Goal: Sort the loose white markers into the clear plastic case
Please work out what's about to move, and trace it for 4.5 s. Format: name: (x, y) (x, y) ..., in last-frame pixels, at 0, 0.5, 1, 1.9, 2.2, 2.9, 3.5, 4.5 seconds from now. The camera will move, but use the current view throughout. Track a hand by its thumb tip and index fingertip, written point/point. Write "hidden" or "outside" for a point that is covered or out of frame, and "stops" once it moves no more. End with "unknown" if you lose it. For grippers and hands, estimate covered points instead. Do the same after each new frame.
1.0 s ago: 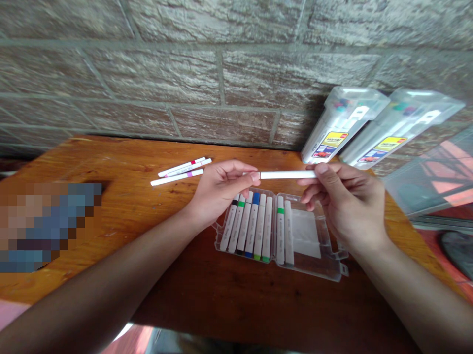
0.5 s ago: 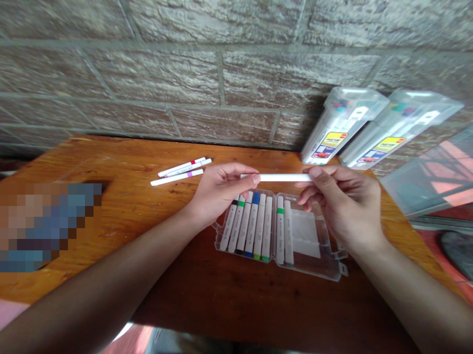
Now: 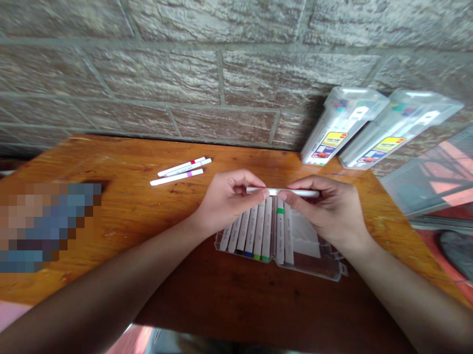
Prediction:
white marker: (283, 192) (284, 196) (284, 197) (276, 179) (276, 177) (275, 174) (279, 171) (287, 172)
left hand: (274, 194)/(266, 192) (275, 201)/(274, 198) (274, 199)/(274, 197) (257, 172)/(259, 174) (255, 170)/(257, 172) (252, 167)/(256, 169) (251, 161)/(259, 164) (259, 172)/(268, 167)
right hand: (278, 194)/(285, 192) (273, 203)/(285, 198) (273, 203)/(284, 201) (293, 180)/(289, 175) (300, 175)/(291, 170) (308, 174)/(291, 165) (313, 171)/(298, 166) (316, 167)/(310, 172)

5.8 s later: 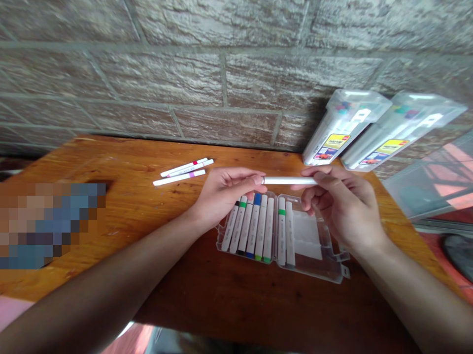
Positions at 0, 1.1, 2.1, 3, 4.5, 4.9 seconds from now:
white marker: (286, 181) (284, 193) (284, 191) (277, 176) stops
left hand: (265, 178)/(267, 176) (276, 194)/(271, 190) (273, 190)/(273, 189) (265, 173)/(264, 177) stops
right hand: (310, 171)/(303, 174) (281, 196)/(285, 192) (282, 194)/(284, 188) (300, 178)/(293, 168) (310, 170)/(298, 172) (309, 170)/(298, 172)

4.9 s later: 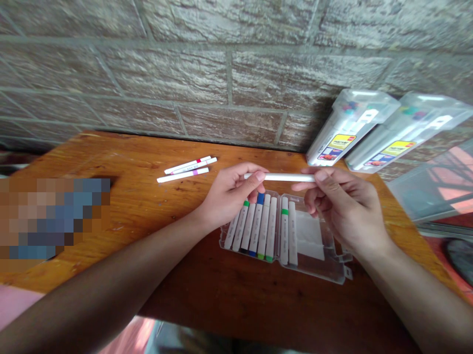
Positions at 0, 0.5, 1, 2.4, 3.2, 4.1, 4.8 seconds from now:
white marker: (283, 177) (290, 173) (297, 177) (297, 177) (289, 180) (288, 191) (289, 200)
left hand: (270, 172)/(269, 177) (267, 169)/(271, 171) (276, 185)/(288, 169) (275, 183)/(277, 173) (277, 186)/(269, 182) (278, 192)/(272, 189) (282, 201)/(277, 203)
right hand: (315, 169)/(303, 172) (322, 162)/(312, 174) (318, 162)/(313, 171) (327, 158)/(316, 169) (318, 166)/(311, 176) (282, 198)/(292, 194) (276, 210)/(287, 208)

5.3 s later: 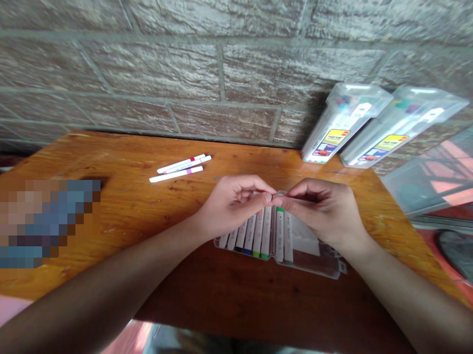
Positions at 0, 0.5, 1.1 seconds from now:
left hand: (276, 197)/(277, 202) (276, 199)/(274, 198) (271, 185)/(268, 185)
right hand: (271, 205)/(286, 207) (273, 206)/(284, 202) (281, 195)/(285, 191)

